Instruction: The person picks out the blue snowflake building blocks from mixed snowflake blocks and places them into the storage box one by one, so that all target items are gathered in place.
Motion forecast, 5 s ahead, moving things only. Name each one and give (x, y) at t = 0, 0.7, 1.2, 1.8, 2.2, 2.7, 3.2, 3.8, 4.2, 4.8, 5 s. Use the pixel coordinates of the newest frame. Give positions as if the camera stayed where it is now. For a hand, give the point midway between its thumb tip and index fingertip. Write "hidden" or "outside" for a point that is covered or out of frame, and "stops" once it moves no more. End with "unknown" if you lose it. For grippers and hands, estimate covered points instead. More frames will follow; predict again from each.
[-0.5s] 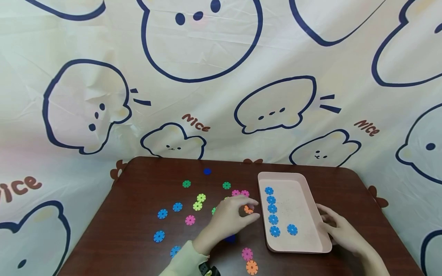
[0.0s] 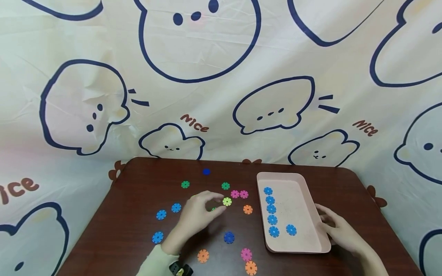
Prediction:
light blue snowflake block: (176, 208) (176, 208) (177, 207) (177, 207) (178, 207) (195, 201) (220, 201) (252, 204) (271, 209) (287, 214) (289, 215)
left hand: (220, 203) (184, 202) (175, 207) (175, 207) (178, 206) (193, 201) (219, 201) (251, 204) (270, 211) (286, 215) (288, 216)

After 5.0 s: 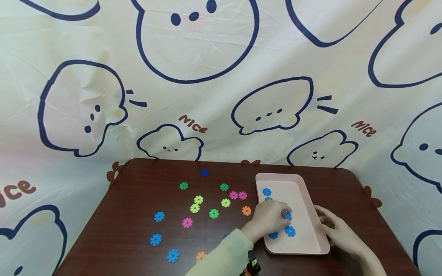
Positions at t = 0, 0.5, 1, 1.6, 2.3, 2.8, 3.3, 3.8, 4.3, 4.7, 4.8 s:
left hand: (287, 216) (287, 218) (288, 218) (274, 217) (231, 209) (196, 207) (168, 208) (157, 216) stops

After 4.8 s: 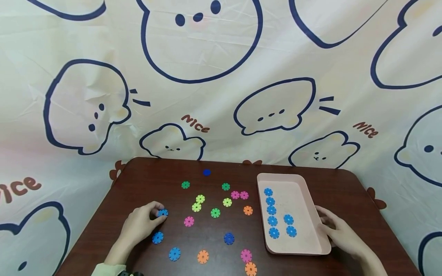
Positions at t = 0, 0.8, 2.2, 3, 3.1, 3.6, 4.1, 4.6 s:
light blue snowflake block: (163, 213) (184, 208) (257, 205) (283, 206) (283, 205) (288, 206) stops
left hand: (161, 214) (182, 208) (255, 205) (281, 205) (281, 204) (286, 206) stops

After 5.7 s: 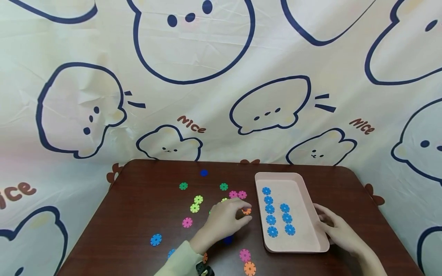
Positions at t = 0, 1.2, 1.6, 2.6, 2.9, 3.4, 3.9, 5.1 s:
light blue snowflake block: (156, 239) (156, 239) (156, 238) (156, 238) (158, 238) (173, 230) (207, 215) (278, 193)
left hand: (247, 213) (167, 228) (156, 238) (157, 238) (159, 239) (173, 230) (206, 215) (277, 193)

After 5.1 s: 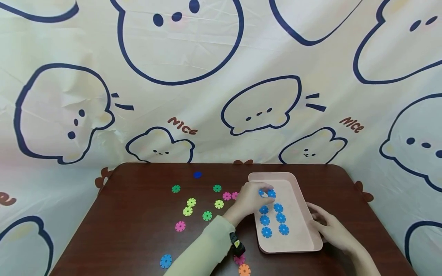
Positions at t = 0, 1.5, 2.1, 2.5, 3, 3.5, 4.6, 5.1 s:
light blue snowflake block: (166, 261) (166, 261) (166, 261) (166, 261) (166, 261) (166, 261) (167, 259) (176, 257)
left hand: (270, 194) (276, 195) (259, 202) (235, 210) (201, 222) (173, 250) (168, 261) (175, 256)

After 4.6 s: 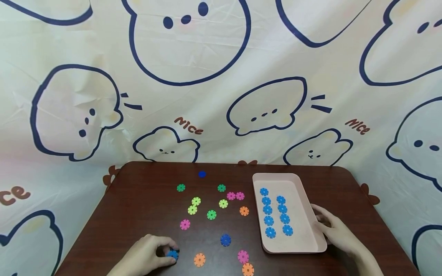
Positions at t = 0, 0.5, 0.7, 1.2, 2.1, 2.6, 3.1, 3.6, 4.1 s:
light blue snowflake block: (173, 255) (181, 254) (186, 249) (206, 238) (261, 200) (281, 190) stops
left hand: (173, 257) (181, 253) (185, 248) (204, 238) (259, 201) (278, 189) stops

